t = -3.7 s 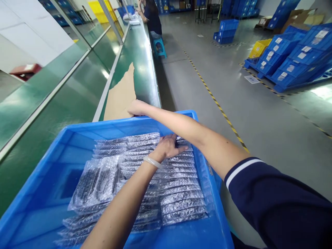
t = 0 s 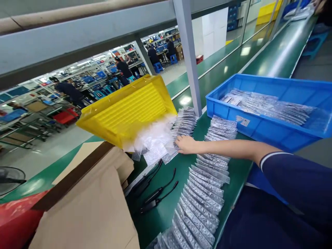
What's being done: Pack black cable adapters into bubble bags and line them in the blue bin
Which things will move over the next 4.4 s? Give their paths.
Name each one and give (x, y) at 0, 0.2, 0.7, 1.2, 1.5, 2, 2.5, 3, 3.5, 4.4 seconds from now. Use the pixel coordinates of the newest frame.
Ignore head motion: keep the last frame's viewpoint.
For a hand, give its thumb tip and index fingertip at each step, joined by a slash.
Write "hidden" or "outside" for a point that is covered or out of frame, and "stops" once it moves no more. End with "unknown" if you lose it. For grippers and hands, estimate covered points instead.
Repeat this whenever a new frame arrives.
bubble-bagged black cable adapter: (170, 152) (171, 151) (179, 164) (197, 192) (181, 182) (193, 168) (203, 172) (232, 129) (314, 40) (287, 93)

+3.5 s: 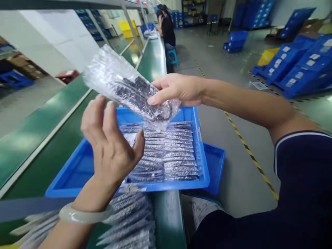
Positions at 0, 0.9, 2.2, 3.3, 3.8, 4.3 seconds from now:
bubble-bagged black cable adapter: (132, 89) (171, 119) (174, 118) (179, 125) (176, 120) (172, 115)
bubble-bagged black cable adapter: hidden hidden hidden (162, 120) (153, 121) (156, 125)
right hand: (146, 101)/(143, 104) (177, 121)/(175, 121) (179, 120)/(180, 116) (180, 122)/(179, 122) unknown

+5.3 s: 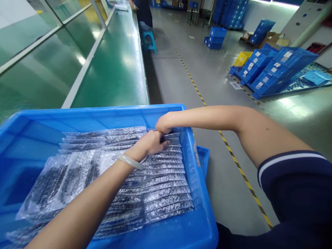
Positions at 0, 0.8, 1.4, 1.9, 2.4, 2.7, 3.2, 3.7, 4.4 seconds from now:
bubble-bagged black cable adapter: (110, 163) (111, 161) (141, 105) (156, 102) (158, 104) (157, 105) (158, 105) (158, 105) (152, 105)
right hand: (167, 133)/(166, 134) (122, 164)/(124, 158) (139, 105)/(148, 98) (156, 101)/(166, 101) (158, 103)/(166, 103) (158, 104)/(167, 104) (157, 104)/(168, 104) (158, 105)/(168, 104) (154, 107)/(158, 107)

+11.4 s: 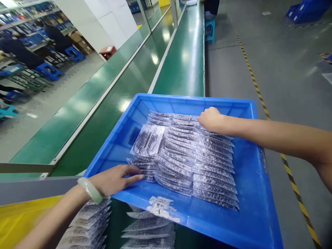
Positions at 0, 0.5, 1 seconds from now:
left hand: (145, 176)/(144, 179) (146, 174)/(146, 172) (146, 175)/(144, 164)

